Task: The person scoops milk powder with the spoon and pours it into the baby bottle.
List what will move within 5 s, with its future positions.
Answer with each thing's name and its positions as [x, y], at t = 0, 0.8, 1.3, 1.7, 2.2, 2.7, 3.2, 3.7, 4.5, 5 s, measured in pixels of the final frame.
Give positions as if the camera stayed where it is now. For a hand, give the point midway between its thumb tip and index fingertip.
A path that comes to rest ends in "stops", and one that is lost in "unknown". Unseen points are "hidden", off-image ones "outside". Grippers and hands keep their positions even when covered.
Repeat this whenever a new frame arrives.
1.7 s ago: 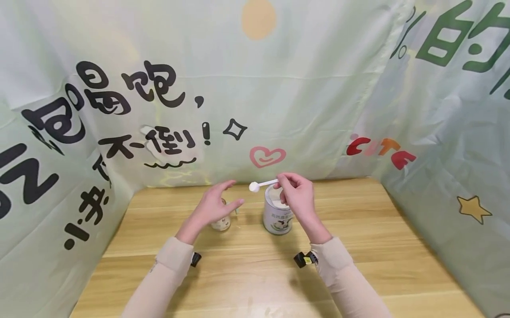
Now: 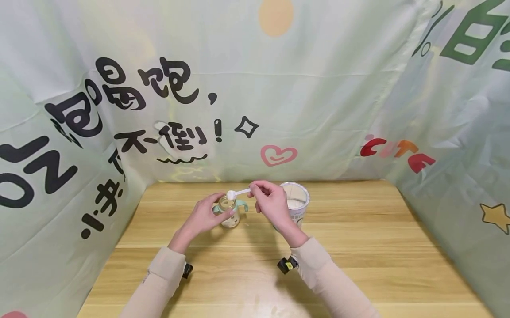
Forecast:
right hand: [253, 187] [247, 193] [247, 195] [247, 195] [248, 197] [253, 193] [252, 194] [253, 197] [253, 194] [260, 188]

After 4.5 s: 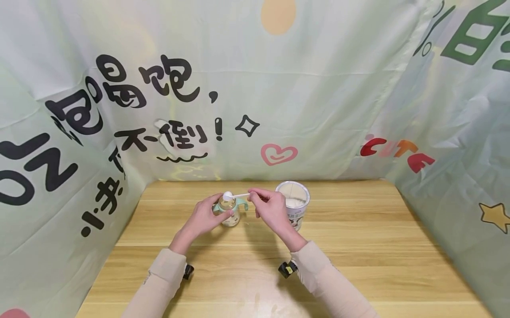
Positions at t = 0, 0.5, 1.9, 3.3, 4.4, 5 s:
white plastic measuring spoon: [237, 196] [244, 190] [282, 182] [302, 187] [300, 194] [299, 195]
left hand: [233, 203] [234, 203] [247, 194] [280, 197] [286, 196] [286, 196]
right hand: [254, 193] [261, 187] [302, 182] [323, 187] [317, 193] [311, 192]

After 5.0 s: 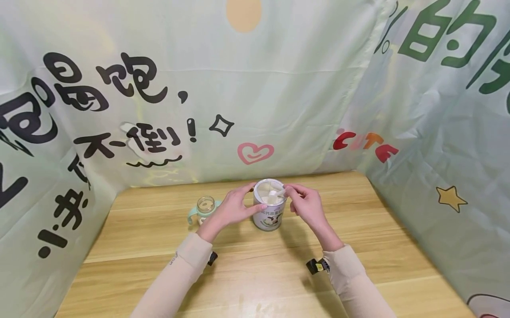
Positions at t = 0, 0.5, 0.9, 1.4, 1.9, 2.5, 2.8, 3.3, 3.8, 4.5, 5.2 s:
right hand: [289, 189] [283, 189] [283, 190] [283, 192] [285, 191] [289, 190] [290, 188] [294, 184] [298, 184] [299, 186] [294, 184]

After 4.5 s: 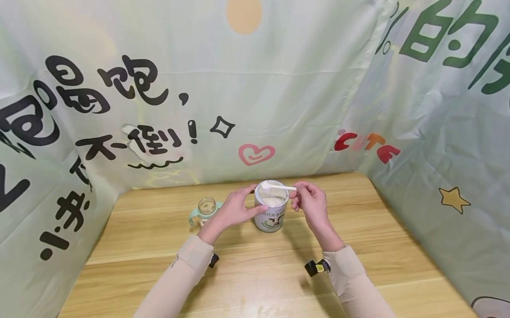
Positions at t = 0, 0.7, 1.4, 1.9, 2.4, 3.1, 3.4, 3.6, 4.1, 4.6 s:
white plastic measuring spoon: [279, 187] [273, 186] [258, 185] [248, 186] [240, 187] [231, 189] [228, 190] [226, 192] [222, 194] [220, 195]
left hand: [266, 196] [261, 194] [240, 191] [230, 193] [225, 196] [220, 199] [217, 201] [216, 202] stops
right hand: [300, 187] [295, 185] [279, 183] [268, 183] [262, 183] [251, 184] [248, 186] [246, 186] [240, 188] [237, 190]

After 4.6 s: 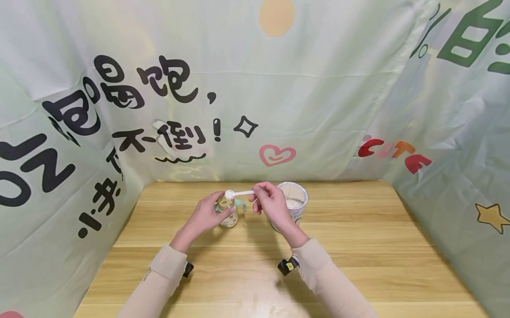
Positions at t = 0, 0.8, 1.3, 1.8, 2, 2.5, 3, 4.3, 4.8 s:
white plastic measuring spoon: [240, 193] [237, 195] [236, 195] [237, 195] [237, 196] [237, 196] [238, 195] [255, 188] [270, 184]
right hand: [257, 190] [254, 193] [253, 195] [254, 197] [254, 198] [254, 199] [255, 198] [273, 186] [289, 181]

